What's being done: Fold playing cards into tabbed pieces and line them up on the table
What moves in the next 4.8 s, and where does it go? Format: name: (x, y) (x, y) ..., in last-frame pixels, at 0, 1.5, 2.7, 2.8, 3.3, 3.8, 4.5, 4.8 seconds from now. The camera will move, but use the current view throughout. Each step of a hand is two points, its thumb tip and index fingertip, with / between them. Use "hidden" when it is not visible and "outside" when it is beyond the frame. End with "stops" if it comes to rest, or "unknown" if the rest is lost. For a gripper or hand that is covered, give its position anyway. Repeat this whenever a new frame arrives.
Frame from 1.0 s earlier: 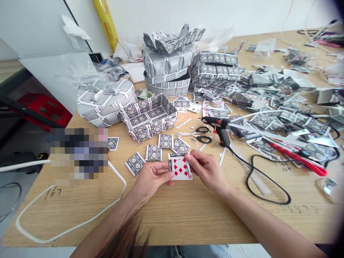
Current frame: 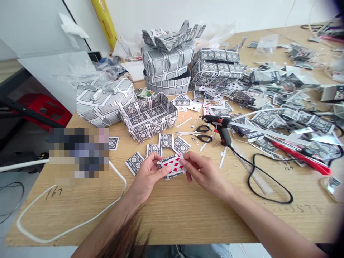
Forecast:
ten of diamonds playing card: (172, 166) (180, 175) (179, 174) (178, 175) (180, 178) (182, 181) (170, 164) (168, 163)
left hand: (172, 165)/(164, 161) (172, 166)/(170, 165) (175, 167)/(172, 162) (174, 168)/(173, 167) (175, 169)/(174, 171) (178, 170)/(175, 176) (168, 161)/(174, 157) (171, 166)/(172, 149)
right hand: (181, 162)/(183, 168) (183, 162)/(178, 163) (177, 164)/(177, 172) (176, 164)/(177, 173) (178, 163)/(186, 175) (176, 164)/(182, 173) (175, 173)/(172, 173) (175, 174)/(175, 172)

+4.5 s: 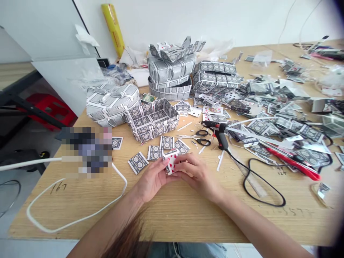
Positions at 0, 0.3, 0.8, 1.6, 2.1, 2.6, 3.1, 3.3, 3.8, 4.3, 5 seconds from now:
ten of diamonds playing card: (171, 163) (169, 162) (169, 163) (170, 162) (181, 153) (208, 172) (198, 170) (196, 171) (195, 172) (194, 173) (190, 169)
folded red diamonds playing card: hidden hidden hidden (166, 160) (167, 160) (169, 161) (173, 165) (173, 166) (176, 170) (170, 164) (169, 162)
left hand: (169, 160)/(174, 157) (172, 164)/(173, 150) (173, 168)/(177, 155) (176, 170)/(169, 151) (174, 167)/(169, 148) (171, 166)/(173, 149) (180, 178)/(173, 150) (182, 180)/(174, 150) (186, 189)/(177, 152) (173, 173)/(174, 150) (177, 174)/(174, 149)
right hand: (175, 172)/(173, 172) (176, 173)/(175, 171) (178, 174)/(179, 176) (178, 175)/(176, 177) (196, 158)/(193, 148) (203, 156)/(205, 164) (192, 160)/(198, 163) (191, 159)/(197, 164) (189, 164)/(195, 165) (188, 167)/(196, 169) (186, 166)/(190, 165)

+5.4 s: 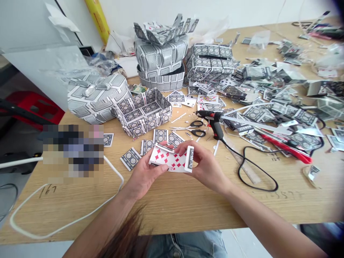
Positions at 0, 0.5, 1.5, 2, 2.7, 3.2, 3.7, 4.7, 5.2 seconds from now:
ten of diamonds playing card: (179, 161) (169, 170) (162, 169) (168, 169) (164, 168) (162, 165) (157, 161) (164, 159) (169, 163)
folded red diamonds playing card: (160, 156) (155, 158) (159, 167) (166, 168) (163, 168) (160, 165) (157, 161) (163, 159) (169, 163)
left hand: (169, 164)/(165, 142) (164, 156)/(164, 144) (153, 159)/(170, 148) (166, 159)/(171, 147) (169, 162)/(169, 152) (166, 159)/(166, 150) (160, 154)/(159, 145) (164, 159)/(169, 154) (166, 158)/(170, 156)
right hand: (174, 167)/(178, 156) (169, 169)/(165, 166) (167, 164)/(164, 162) (171, 160)/(169, 159) (169, 161)/(177, 163) (167, 166)/(170, 165) (165, 168)/(165, 166) (175, 159)/(172, 160) (172, 156)/(176, 157)

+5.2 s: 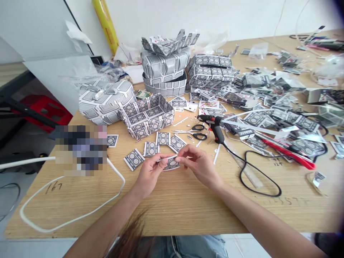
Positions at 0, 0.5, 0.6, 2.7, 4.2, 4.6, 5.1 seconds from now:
ten of diamonds playing card: (170, 163) (170, 163) (170, 164) (168, 153) stops
folded red diamonds playing card: (170, 163) (170, 163) (170, 164) (168, 153) stops
seven and eight of diamonds card pair: hidden hidden hidden hidden (177, 169) (177, 167) (189, 175)
left hand: (168, 158)/(172, 157) (161, 156)/(163, 161) (161, 156)/(162, 162) (170, 163)/(169, 184) (176, 165)/(179, 163) (173, 161)/(170, 160) (182, 179)/(186, 169)
right hand: (174, 156)/(178, 158) (175, 156)/(179, 167) (175, 157)/(181, 168) (166, 97)/(169, 91) (175, 172)/(175, 153) (177, 165)/(183, 164) (192, 172)/(192, 167)

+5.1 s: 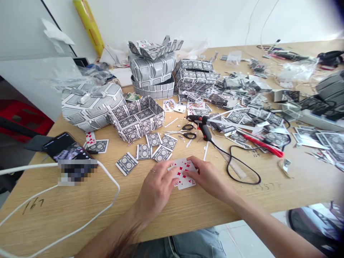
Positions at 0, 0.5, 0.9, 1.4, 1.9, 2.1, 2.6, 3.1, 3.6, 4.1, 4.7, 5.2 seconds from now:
left hand: (176, 178)/(179, 168) (180, 186)/(184, 179) (180, 185)/(183, 179) (182, 189)/(184, 179) (180, 189)/(184, 181) (179, 189)/(183, 182) (182, 191)/(183, 184) (179, 181)/(180, 182) (176, 178)/(177, 176) (179, 179)/(182, 176) (183, 175)/(181, 169) (178, 170)/(177, 168)
right hand: (185, 171)/(185, 166) (190, 172)/(185, 167) (191, 179)/(186, 171) (196, 181)/(193, 180) (196, 184)/(201, 189) (195, 183)/(196, 186) (203, 188)/(191, 184) (195, 181)/(190, 181) (191, 177)/(197, 172) (188, 165)/(184, 159) (193, 169)/(194, 158) (184, 178)/(182, 171)

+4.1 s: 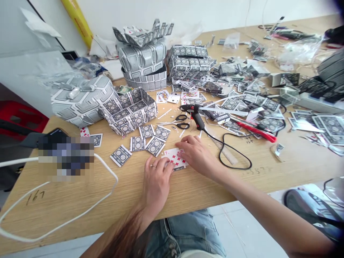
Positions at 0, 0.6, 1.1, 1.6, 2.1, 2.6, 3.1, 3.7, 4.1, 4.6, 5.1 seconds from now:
seven and eight of diamonds card pair: (176, 159) (175, 158) (173, 162) (170, 161) (171, 161) (174, 161) (173, 161) (177, 166) (174, 166) (172, 167) (173, 172)
left hand: (171, 168)/(174, 165) (173, 163)/(172, 158) (167, 159)/(169, 158) (166, 158)/(165, 152) (168, 161)/(171, 161) (170, 162)/(172, 158) (168, 162)/(172, 159) (174, 167)/(179, 157) (172, 165)/(175, 158) (171, 168)/(163, 148) (171, 166)/(164, 162)
right hand: (180, 155)/(176, 149) (182, 157)/(184, 147) (174, 166)/(173, 160) (172, 159)/(179, 166) (173, 159)/(174, 162) (175, 161)/(178, 165) (175, 160)/(176, 162) (176, 150)/(175, 154) (174, 150)/(171, 147) (171, 182)/(165, 167) (178, 175)/(162, 166)

